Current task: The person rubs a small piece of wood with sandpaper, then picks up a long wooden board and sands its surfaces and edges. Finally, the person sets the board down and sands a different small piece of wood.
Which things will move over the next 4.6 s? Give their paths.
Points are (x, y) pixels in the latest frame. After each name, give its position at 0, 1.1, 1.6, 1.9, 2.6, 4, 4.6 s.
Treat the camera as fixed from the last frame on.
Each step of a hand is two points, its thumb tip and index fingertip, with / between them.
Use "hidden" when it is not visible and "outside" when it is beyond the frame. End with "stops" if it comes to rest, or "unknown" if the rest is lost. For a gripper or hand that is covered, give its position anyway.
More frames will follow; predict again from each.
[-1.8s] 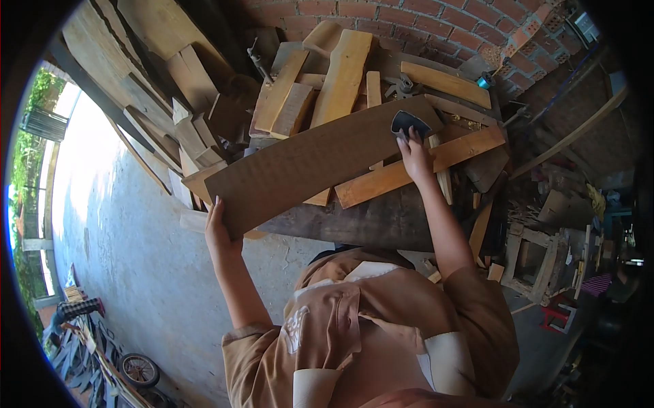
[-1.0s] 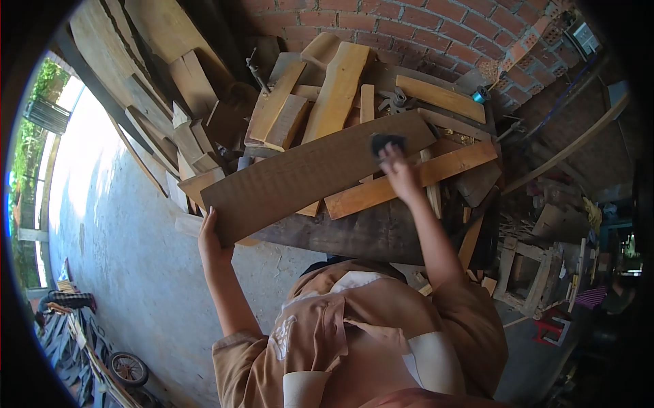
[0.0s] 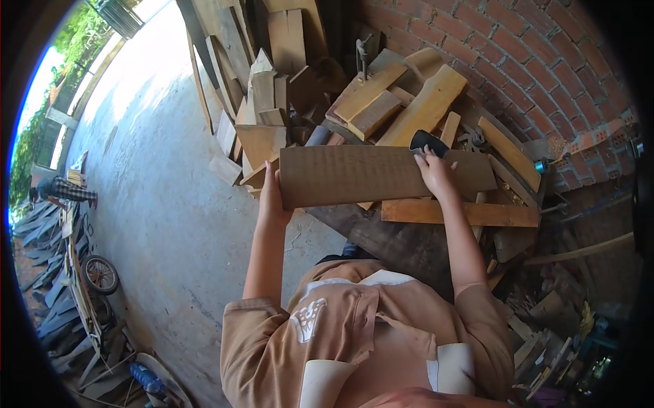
long wide brown board: (380, 173) (381, 175) (385, 177) (379, 177) (390, 171) stops
dark folded sandpaper: (428, 144) (334, 169) (317, 187) (405, 158) (438, 175) (476, 166) (440, 149)
left hand: (265, 162)/(296, 162) (258, 170)/(297, 165) (265, 168)/(297, 164) (272, 166)/(296, 163) (291, 160)/(298, 156) (290, 156)/(296, 151) (291, 152)/(297, 148)
right hand: (412, 158)/(414, 150) (331, 197)/(326, 178) (323, 214)/(316, 194) (389, 176)/(393, 163) (425, 192)/(429, 179) (464, 173)/(466, 164) (426, 165)/(426, 157)

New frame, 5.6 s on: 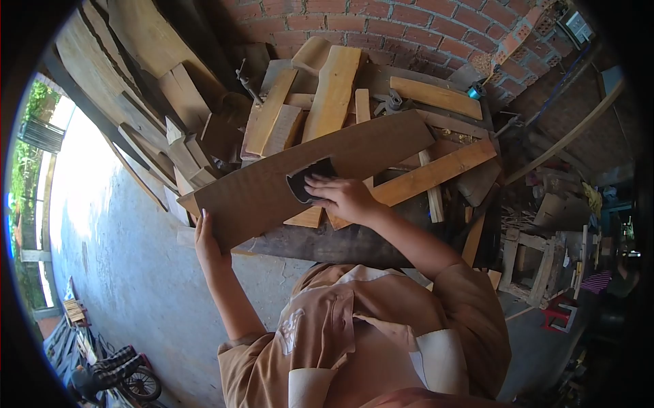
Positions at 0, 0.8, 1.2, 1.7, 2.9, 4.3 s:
long wide brown board: (312, 173) (311, 158) (313, 161) (324, 155) (326, 152) (316, 159)
dark folded sandpaper: (311, 178) (384, 107) (423, 117) (419, 115) (432, 132) (329, 143)
left hand: (205, 212)/(211, 203) (200, 190)/(207, 181) (203, 196)/(206, 189) (203, 191)/(200, 187) (200, 188)/(200, 182) (197, 186)/(203, 177)
right hand: (318, 196)/(311, 183) (373, 122)/(374, 118) (409, 123)/(411, 128) (406, 123)/(408, 128) (414, 134)/(417, 139) (334, 167)/(327, 150)

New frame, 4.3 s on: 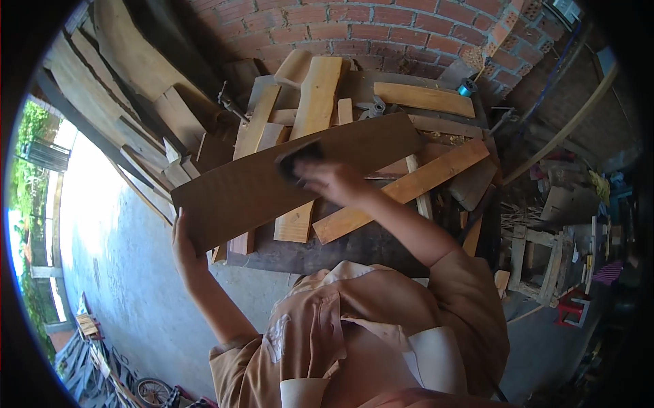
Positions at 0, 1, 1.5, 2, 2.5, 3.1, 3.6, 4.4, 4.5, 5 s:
long wide brown board: (291, 178) (298, 192) (283, 183) (261, 153) (200, 177) (122, 275) (150, 260) (221, 213) (230, 211) (234, 202)
dark folded sandpaper: (300, 162) (407, 147) (441, 164) (438, 163) (442, 163) (471, 162) (461, 156) (409, 162) (406, 175) (392, 199)
left hand: (181, 213)/(187, 204) (208, 242)/(208, 227) (192, 249)/(194, 235) (196, 229)/(191, 216) (148, 275)/(147, 263) (95, 357)/(93, 347) (109, 292)/(108, 284) (208, 204)/(207, 199) (218, 203)/(217, 199) (213, 191)/(211, 192)
right hand: (307, 186)/(300, 170) (400, 156)/(400, 158) (446, 157)/(441, 161) (440, 160)/(438, 164) (452, 155)/(444, 160) (475, 155)/(477, 155) (464, 149)/(469, 147) (406, 156)/(418, 156) (402, 166)/(416, 166) (391, 186)/(404, 195)

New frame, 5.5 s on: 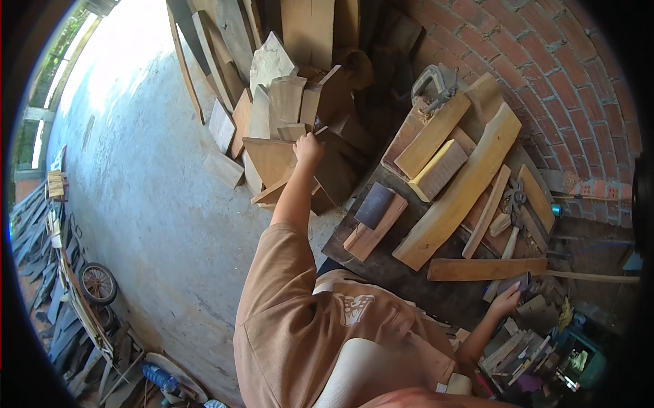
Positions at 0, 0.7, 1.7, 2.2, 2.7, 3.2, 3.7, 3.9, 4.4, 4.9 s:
dark folded sandpaper: (508, 287) (508, 296) (494, 348) (477, 368) (469, 372) (469, 370) (467, 368) (472, 363) (532, 307) (517, 294)
short yellow wooden slat: (493, 321) (493, 321) (493, 321) (493, 321) (494, 321) (497, 324) (524, 324) (523, 312) (514, 285) (515, 291)
left hand: (324, 145)/(310, 136) (349, 135)/(353, 126) outside (476, 349)/(494, 342) (464, 342)/(467, 344) (467, 344)/(469, 346) (523, 341)/(537, 333) (530, 329)/(542, 316) (507, 313)/(518, 295) (508, 309)/(512, 279)
right hand: (517, 283)/(514, 286) (507, 296)/(503, 295) (494, 349)/(489, 349) (480, 368)/(473, 366) (471, 374)/(465, 371) (471, 371)/(463, 370) (470, 369)/(463, 367) (476, 364)/(468, 362) (523, 312)/(529, 304) (502, 307)/(510, 297)

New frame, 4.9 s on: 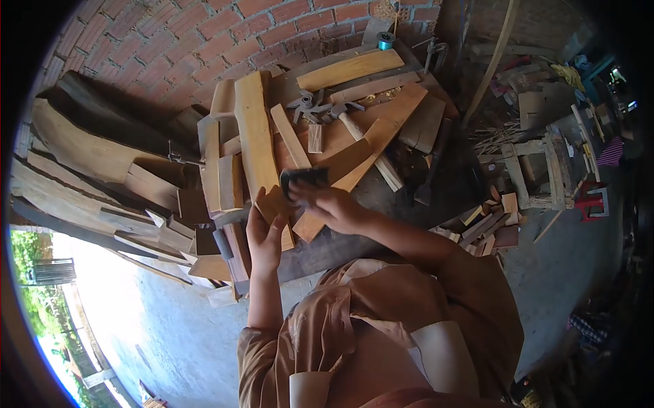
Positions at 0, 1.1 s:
dark folded sandpaper: (305, 182) (345, 130)
short yellow wooden slat: (322, 174) (311, 165)
left hand: (281, 213)/(264, 189) (285, 187)/(271, 152)
right hand: (308, 209)/(294, 195) (340, 159)/(340, 142)

